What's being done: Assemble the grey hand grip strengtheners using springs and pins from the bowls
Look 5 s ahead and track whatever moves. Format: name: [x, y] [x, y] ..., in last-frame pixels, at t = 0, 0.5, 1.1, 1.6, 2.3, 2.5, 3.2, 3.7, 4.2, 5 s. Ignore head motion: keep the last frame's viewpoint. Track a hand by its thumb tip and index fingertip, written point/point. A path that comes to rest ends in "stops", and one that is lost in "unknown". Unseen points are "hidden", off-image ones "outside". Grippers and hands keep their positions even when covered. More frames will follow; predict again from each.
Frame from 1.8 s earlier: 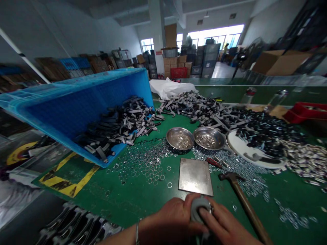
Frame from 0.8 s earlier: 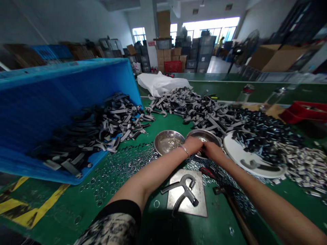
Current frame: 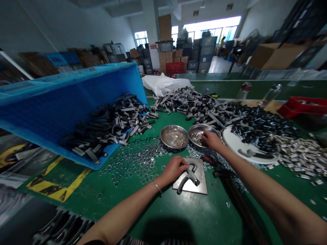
wooden-handled claw hammer: [235, 193] [235, 193] [234, 187] [234, 182] [210, 181] [235, 185] [238, 188] [240, 190] stops
red-handled screwdriver: [210, 161] [210, 161] [210, 161] [210, 161] [210, 161] [210, 161] [207, 156] [200, 161] [201, 154] [203, 154]
left hand: [188, 167]/[187, 168] [192, 175]/[190, 172] [190, 180]/[191, 169] [189, 179]/[191, 170] [189, 179]/[184, 158] [190, 173]/[186, 157] [188, 179]/[185, 167] [189, 180]/[185, 166] [190, 181]/[186, 167] [188, 164]/[185, 164]
right hand: [200, 136]/[201, 135] [199, 162]/[201, 167] [196, 165]/[198, 167] [230, 186]/[234, 187] [206, 177]/[205, 185] [228, 178]/[229, 188] [204, 154]/[206, 156] [195, 160]/[199, 162] [199, 157]/[201, 160] [194, 164]/[191, 165]

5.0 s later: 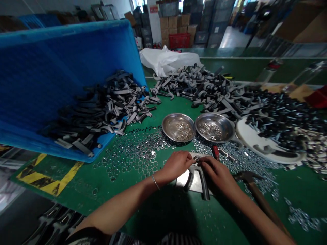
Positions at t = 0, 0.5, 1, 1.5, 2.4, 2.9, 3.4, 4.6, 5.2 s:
red-handled screwdriver: [216, 154] [216, 154] [219, 155] [215, 156] [201, 152] [215, 153] hidden [214, 155] [214, 155]
left hand: [196, 161]/[192, 162] [191, 161]/[191, 161] [195, 176]/[191, 167] [195, 176]/[190, 166] [196, 176]/[190, 166] [195, 175]/[190, 160] [182, 133]/[182, 133] [197, 169]/[193, 168] [196, 169]/[193, 167]
right hand: [204, 164]/[199, 163] [208, 161]/[204, 159] [218, 157]/[224, 158] [211, 153]/[209, 156] [199, 149]/[200, 155] [217, 156]/[226, 161] [187, 132]/[187, 133] [213, 176]/[212, 177] [211, 168]/[211, 169]

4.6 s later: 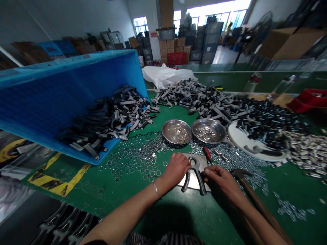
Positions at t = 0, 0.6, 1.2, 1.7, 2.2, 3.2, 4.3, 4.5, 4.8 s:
left hand: [193, 167]/[190, 166] [192, 167]/[190, 166] [191, 166]/[188, 166] [188, 175]/[193, 167] [184, 167]/[190, 162] [181, 137]/[181, 136] [188, 167]/[188, 165] stops
right hand: [205, 170]/[205, 172] [203, 164]/[205, 166] [204, 171]/[204, 173] [198, 168]/[196, 169] [195, 169]/[193, 168] [205, 178]/[193, 164] stops

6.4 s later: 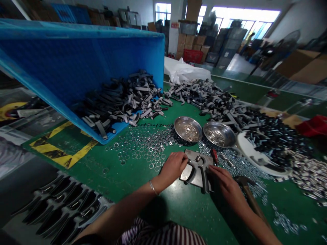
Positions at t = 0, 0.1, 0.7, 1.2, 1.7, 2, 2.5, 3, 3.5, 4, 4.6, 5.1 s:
wooden-handled claw hammer: [251, 200] [251, 200] [251, 200] [251, 200] [251, 200] [251, 200] [255, 192] [227, 170] [253, 192] [253, 195] stops
red-handled screwdriver: [215, 158] [215, 158] [215, 158] [215, 158] [215, 158] [215, 158] [215, 158] [215, 158] [215, 158] [221, 155] [217, 161] [228, 147]
left hand: [188, 161]/[187, 162] [185, 162]/[184, 163] [203, 154]/[201, 156] [202, 157]/[201, 158] [214, 193]/[215, 192] [209, 193]/[207, 195] [200, 173]/[200, 172] [199, 167]/[199, 167] [197, 163]/[196, 165] [199, 173]/[199, 174] stops
right hand: [219, 179]/[209, 170] [228, 185]/[221, 177] [212, 171]/[209, 169] [206, 165]/[204, 168] [220, 189]/[219, 191] [220, 195]/[219, 199] [250, 197]/[250, 198] [225, 172]/[225, 178] [251, 188]/[248, 199] [218, 157]/[221, 157] [211, 161]/[210, 163] [225, 147]/[219, 152]

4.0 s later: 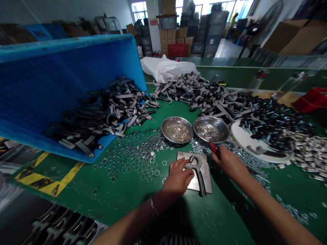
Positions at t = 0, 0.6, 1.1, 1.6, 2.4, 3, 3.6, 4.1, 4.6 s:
wooden-handled claw hammer: [253, 189] [253, 191] [253, 191] [253, 191] [255, 194] [259, 195] [235, 198] [239, 205] [243, 215]
red-handled screwdriver: [214, 150] [209, 160] [216, 144] [212, 161] [216, 164] stops
left hand: [193, 176]/[193, 176] [193, 174]/[192, 174] [193, 174]/[193, 173] [195, 166]/[193, 167] [191, 176]/[195, 169] [192, 166]/[190, 166] [191, 164]/[190, 167] [182, 168]/[193, 166] [189, 164]/[188, 158]
right hand: [211, 154]/[214, 153] [202, 161]/[203, 162] [213, 145]/[208, 150] [215, 168]/[216, 167] [252, 200]/[253, 197] [257, 195]/[254, 194] [236, 205]/[233, 201] unknown

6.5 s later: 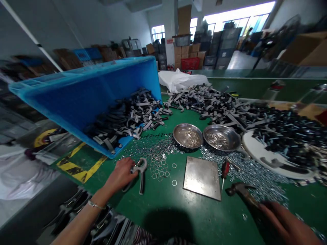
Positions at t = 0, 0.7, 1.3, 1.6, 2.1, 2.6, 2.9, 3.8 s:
metal spring with black adjusting screw: hidden hidden [219, 180] [202, 188] [201, 187] [204, 186] [206, 185] [201, 193]
left hand: [139, 169]/[137, 166] [182, 155]/[182, 157] [191, 166]/[192, 165] [202, 187]/[200, 185] [198, 193]/[199, 189] [140, 136]/[141, 139] [143, 133]/[146, 133] [194, 196]/[191, 184]

